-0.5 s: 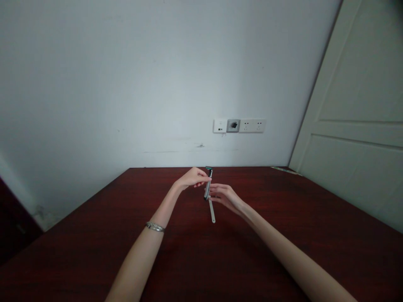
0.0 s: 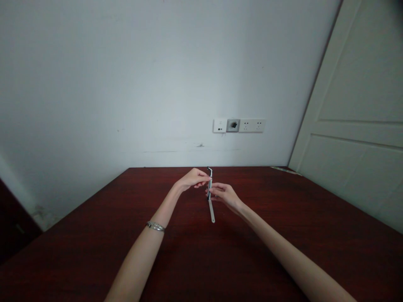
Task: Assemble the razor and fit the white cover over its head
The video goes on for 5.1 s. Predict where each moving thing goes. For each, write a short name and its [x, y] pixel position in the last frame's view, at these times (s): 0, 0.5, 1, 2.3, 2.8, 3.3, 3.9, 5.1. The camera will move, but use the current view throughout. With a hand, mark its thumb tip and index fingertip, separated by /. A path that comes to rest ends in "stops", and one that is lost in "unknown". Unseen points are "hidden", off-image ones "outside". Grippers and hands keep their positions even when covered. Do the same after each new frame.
silver and black razor handle: [210, 185] [211, 181] [212, 182] [212, 191] [212, 198] [213, 201] stops
dark razor blade cartridge: [210, 169] [210, 166] [211, 167] [208, 176] [209, 182] [206, 185] [210, 184] [211, 184]
left hand: [213, 179]/[205, 185] [212, 178]/[211, 180] [213, 178]/[211, 179] [206, 167]/[219, 173] [205, 168]/[219, 174] [207, 169]/[221, 176] [206, 170]/[220, 175] [207, 173]/[221, 177]
right hand: [210, 190]/[208, 188] [210, 189]/[213, 186] [210, 189]/[211, 186] [209, 193]/[210, 190] [211, 185]/[208, 195] [210, 187]/[207, 198] [211, 186]/[212, 197] [211, 186]/[213, 197]

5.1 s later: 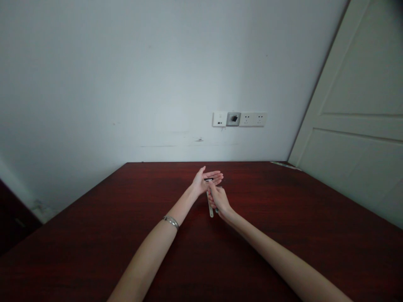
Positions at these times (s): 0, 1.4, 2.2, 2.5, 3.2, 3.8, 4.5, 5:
silver and black razor handle: [213, 195] [217, 190] [213, 177] [210, 174] [206, 174] [200, 168] stops
dark razor blade cartridge: [210, 179] [196, 189] stops
long white brush with dark bristles: [210, 206] [210, 206] [210, 206] [210, 206] [210, 206] [211, 201] [210, 201] [222, 169]
left hand: [206, 168]/[219, 172] [193, 171]/[202, 178] [197, 169]/[197, 171] [206, 181]/[206, 179] [209, 179]/[208, 182] [205, 172]/[203, 174] [205, 171]/[204, 173] [203, 174]/[203, 173]
right hand: [209, 181]/[211, 193] [216, 177]/[214, 188] [213, 172]/[209, 173] [210, 168]/[209, 169] [212, 167]/[210, 168] [209, 195]/[209, 192] [208, 195]/[206, 188] [219, 164]/[221, 159]

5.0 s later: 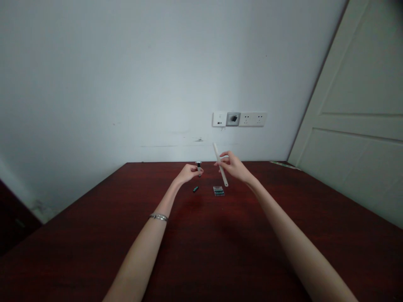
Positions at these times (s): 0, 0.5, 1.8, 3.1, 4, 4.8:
right hand: [218, 163]/[221, 158] [222, 162]/[222, 164] [223, 165]/[217, 163] [220, 163]/[214, 160] [222, 165]/[216, 162] [212, 162]/[213, 165]

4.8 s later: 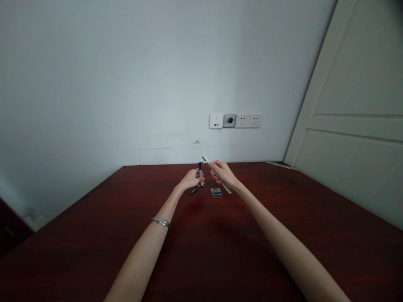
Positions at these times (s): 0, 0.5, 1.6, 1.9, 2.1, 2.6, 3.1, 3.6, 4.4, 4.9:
long white brush with dark bristles: [217, 174] [213, 180] [212, 184] [212, 184] [212, 185] [211, 186] [212, 185] [211, 185] stops
right hand: [210, 163]/[210, 167] [206, 168]/[206, 170] [206, 174]/[206, 176] [207, 173]/[206, 175] [208, 175]/[206, 177] [207, 175]/[205, 178] [207, 174]/[205, 177] stops

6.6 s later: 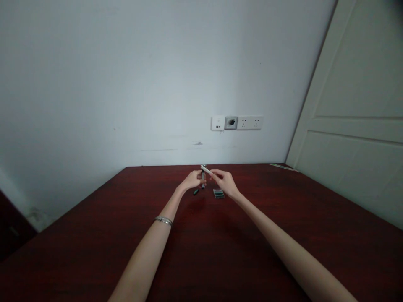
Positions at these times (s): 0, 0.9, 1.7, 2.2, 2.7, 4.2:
long white brush with dark bristles: [214, 176] [223, 171] [219, 171] stops
right hand: [211, 174]/[207, 174] [216, 170]/[215, 172] [210, 171]/[209, 172] [212, 171]/[210, 173] [213, 170]/[212, 172] [216, 169]/[212, 167]

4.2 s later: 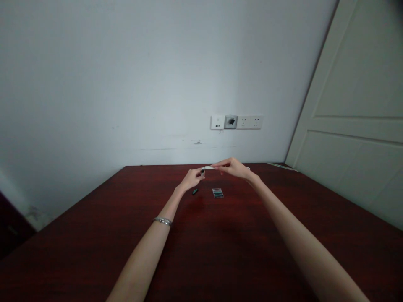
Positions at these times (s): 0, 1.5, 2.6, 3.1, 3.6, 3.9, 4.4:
long white brush with dark bristles: [220, 168] [221, 165] hidden hidden [210, 175] [213, 169] [212, 170]
left hand: [204, 177]/[204, 178] [206, 177]/[205, 176] [213, 181]/[214, 175] [213, 181]/[213, 175] [213, 181]/[212, 176] [210, 176]/[208, 171] [208, 176]/[205, 172]

